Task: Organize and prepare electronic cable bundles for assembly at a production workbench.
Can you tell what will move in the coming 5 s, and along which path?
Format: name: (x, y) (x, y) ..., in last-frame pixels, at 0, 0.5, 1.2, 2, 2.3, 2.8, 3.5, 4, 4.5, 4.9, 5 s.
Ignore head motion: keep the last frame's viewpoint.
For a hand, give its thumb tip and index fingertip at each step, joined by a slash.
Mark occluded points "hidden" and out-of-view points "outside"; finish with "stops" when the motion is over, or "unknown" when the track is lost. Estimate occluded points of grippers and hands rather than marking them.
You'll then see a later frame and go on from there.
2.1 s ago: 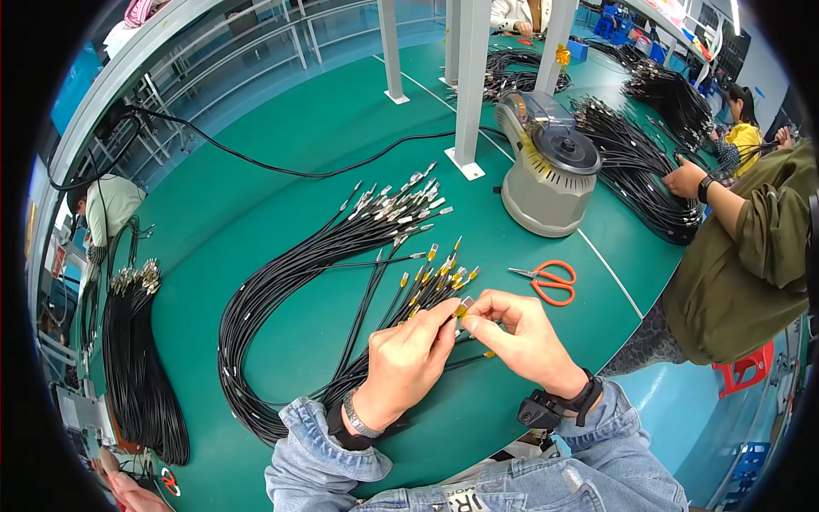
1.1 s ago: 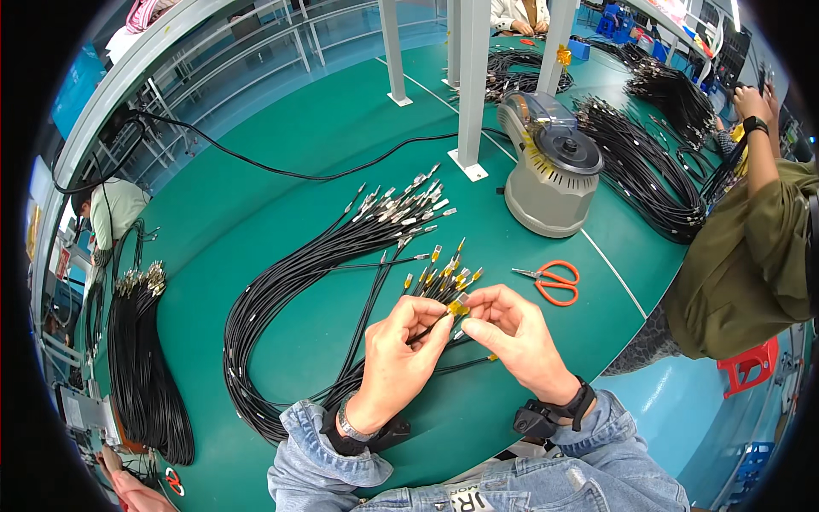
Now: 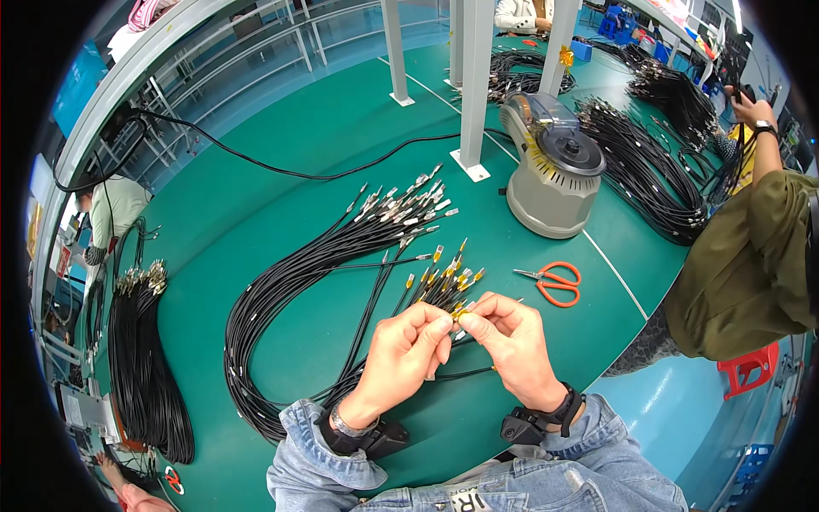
black cable with metal connector: (453, 319) (453, 330) (463, 342) hidden hidden hidden hidden hidden hidden hidden hidden
black cable with metal connector: hidden hidden hidden (388, 274) (370, 253) (431, 295) (457, 333) stops
piece of yellow tape: hidden hidden hidden hidden hidden (551, 173) (462, 339) (463, 333) (465, 335) hidden hidden
left hand: (445, 319)/(453, 330) (446, 325)/(455, 351) (465, 353)/(462, 344) (384, 279)/(380, 271) (369, 253)/(374, 248) (426, 302)/(423, 295) (450, 342)/(447, 339) (450, 343)/(448, 347) (453, 344)/(453, 340) (446, 351)/(467, 330) (447, 349)/(469, 327)
right hand: (463, 320)/(461, 320) (461, 326)/(455, 323) (470, 340)/(467, 334) (561, 220)/(556, 214) (550, 171)/(547, 176) (555, 172)/(555, 180) (464, 349)/(466, 351) (467, 342)/(467, 346) unknown

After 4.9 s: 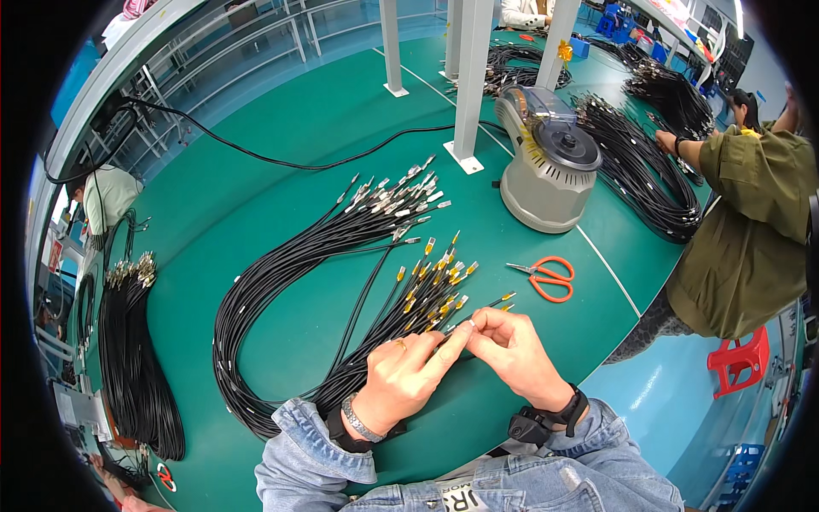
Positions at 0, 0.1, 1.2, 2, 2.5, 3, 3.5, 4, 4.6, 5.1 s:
orange-handled scissors: (543, 275) (543, 275) (543, 275) (543, 275) (543, 275) (538, 281) (518, 356) (482, 405) (479, 405) (528, 330)
black cable with metal connector: (452, 332) (452, 332) (450, 334) (450, 334) (448, 333) (442, 354) (435, 389) (433, 399) (431, 397) (439, 393)
piece of yellow tape: hidden hidden (456, 331) (458, 331) (456, 330) (452, 354) (443, 389) (441, 400) (445, 396) (448, 393)
left hand: (439, 346)/(461, 325) (440, 345)/(463, 323) (454, 340)/(457, 325) (445, 344)/(442, 334) (443, 338)/(440, 330) (434, 361)/(433, 352) (425, 391)/(422, 383) (426, 401)/(422, 393) (425, 397)/(419, 392) (432, 395)/(426, 389)
right hand: (462, 336)/(463, 341) (462, 334)/(464, 341) (459, 342)/(460, 342) (461, 343)/(459, 339) (460, 344)/(456, 339) (551, 291)/(547, 267) (513, 372)/(494, 338) (475, 428)/(463, 394) (476, 423)/(464, 395) (514, 345)/(518, 317)

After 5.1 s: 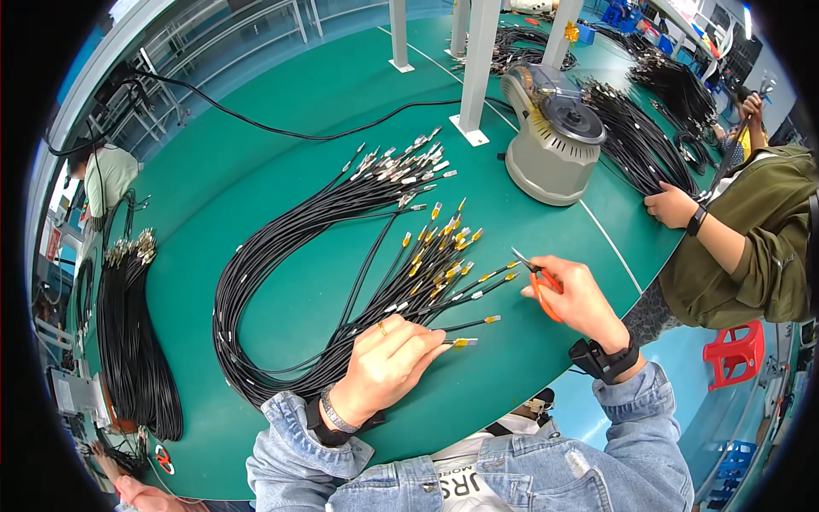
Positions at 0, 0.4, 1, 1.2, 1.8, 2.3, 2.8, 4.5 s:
orange-handled scissors: (539, 282) (505, 346) (503, 345) (536, 274) (557, 259) stops
black cable with metal connector: (450, 343) (455, 342) (452, 339) (458, 329) (449, 280) (445, 285) (446, 291) (444, 312)
piece of yellow tape: (461, 343) (464, 342) (462, 340) (465, 327) (454, 282) (451, 281) (452, 286) hidden
left hand: (442, 347)/(437, 338) (445, 345)/(442, 336) (442, 342)/(443, 333) (440, 333)/(448, 321) (437, 286)/(445, 271) (440, 289)/(436, 288) (439, 291)/(436, 301) (437, 312)/(439, 339)
right hand: (525, 298)/(528, 269) (499, 364)/(490, 332) (500, 356)/(488, 329) (525, 290)/(520, 267) (459, 294)/(455, 285) (455, 291)/(455, 288) (455, 295)/(459, 295) (453, 301)/(444, 302)

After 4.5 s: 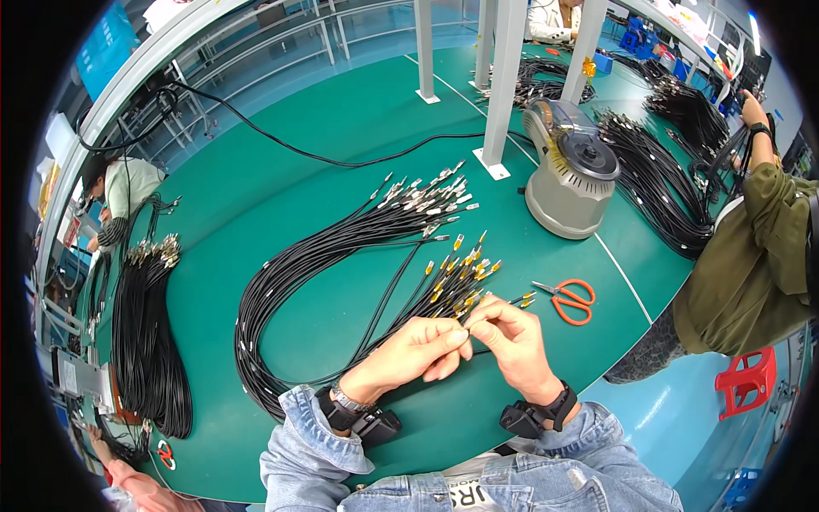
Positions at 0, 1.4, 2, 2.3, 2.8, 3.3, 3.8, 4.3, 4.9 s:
orange-handled scissors: (567, 297) (567, 297) (567, 297) (567, 297) (567, 297) (567, 297) (560, 290) (555, 307) (517, 358)
black cable with metal connector: hidden (503, 226) (493, 230) (491, 240) (495, 318) (496, 324) (480, 315) (475, 329) (472, 344)
piece of yellow tape: hidden hidden (561, 144) (565, 170) (512, 332) (512, 333) (535, 300) (553, 272) (495, 316)
left hand: (461, 331)/(461, 355) (491, 237)/(493, 231) (483, 240)/(481, 230) (483, 250)/(484, 241) (479, 325)/(486, 318) (480, 331)/(489, 328) (476, 318)/(470, 313) (468, 334)/(472, 324) (468, 353)/(471, 337)
right hand: (475, 323)/(467, 323) (609, 205)/(601, 200) (567, 148)/(570, 158) (566, 175)/(569, 185) (513, 337)/(514, 344) (514, 339)/(514, 339) (581, 307)/(574, 274) (552, 328)/(552, 281) (515, 379)/(501, 315)

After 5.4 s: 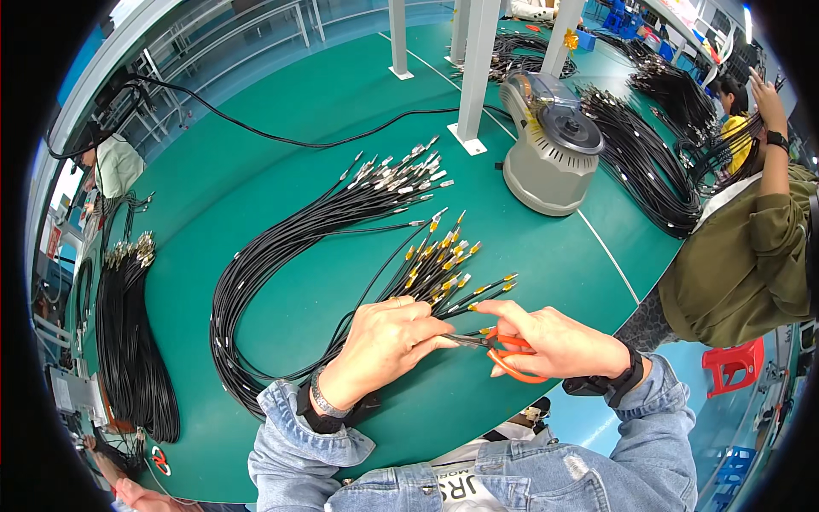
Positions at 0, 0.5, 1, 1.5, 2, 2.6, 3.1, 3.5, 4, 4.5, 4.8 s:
orange-handled scissors: (499, 349) (501, 348) (550, 272) stops
black cable with metal connector: (449, 337) (452, 338) (470, 325) (463, 295) (460, 303) (462, 306) (440, 305) (428, 294) (444, 285) (456, 290) (458, 289)
piece of yellow tape: (473, 307) (474, 306) (495, 296) (519, 285) (465, 305) (466, 307) (466, 317) (458, 313) (477, 305) (462, 290) (462, 288)
left hand: (450, 346)/(446, 332) (452, 347)/(448, 333) (469, 334)/(470, 318) (460, 306)/(460, 295) (455, 312)/(461, 304) (456, 313)/(462, 302) (451, 311)/(456, 302) (441, 305)/(441, 303) (444, 294)/(450, 283) (450, 302)/(457, 297) (450, 302)/(457, 297)
right hand: (498, 371)/(479, 307) (497, 369)/(483, 306) (545, 283)/(551, 238) (522, 300)/(522, 293) (470, 319)/(478, 321) (469, 317)/(477, 319) (469, 327)/(481, 329) (468, 325)/(472, 304) (478, 310)/(481, 310) (468, 301)/(470, 300) (469, 297)/(471, 299)

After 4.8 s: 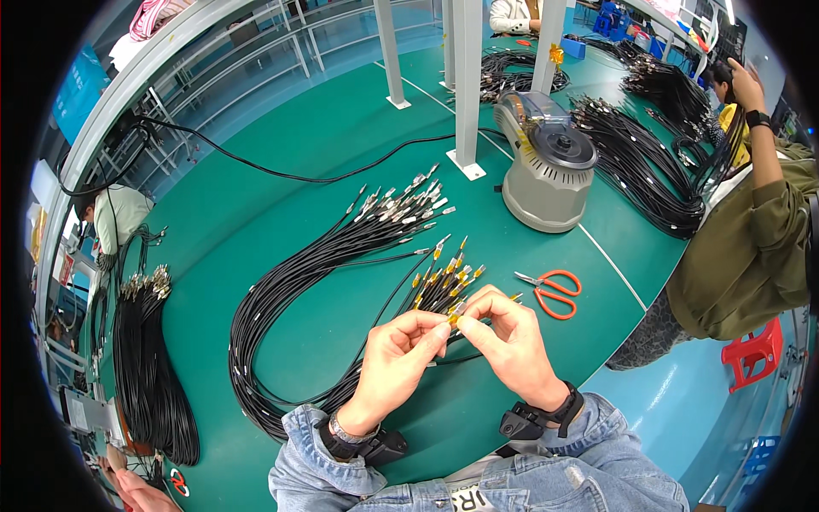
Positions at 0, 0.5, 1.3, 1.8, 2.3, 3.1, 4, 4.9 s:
left hand: (444, 330)/(451, 325) (447, 327)/(454, 324) (446, 327)/(453, 328) (450, 327)/(455, 330) (454, 330)/(453, 314) (450, 328)/(447, 308) (442, 321)/(451, 334) (438, 322)/(445, 355)

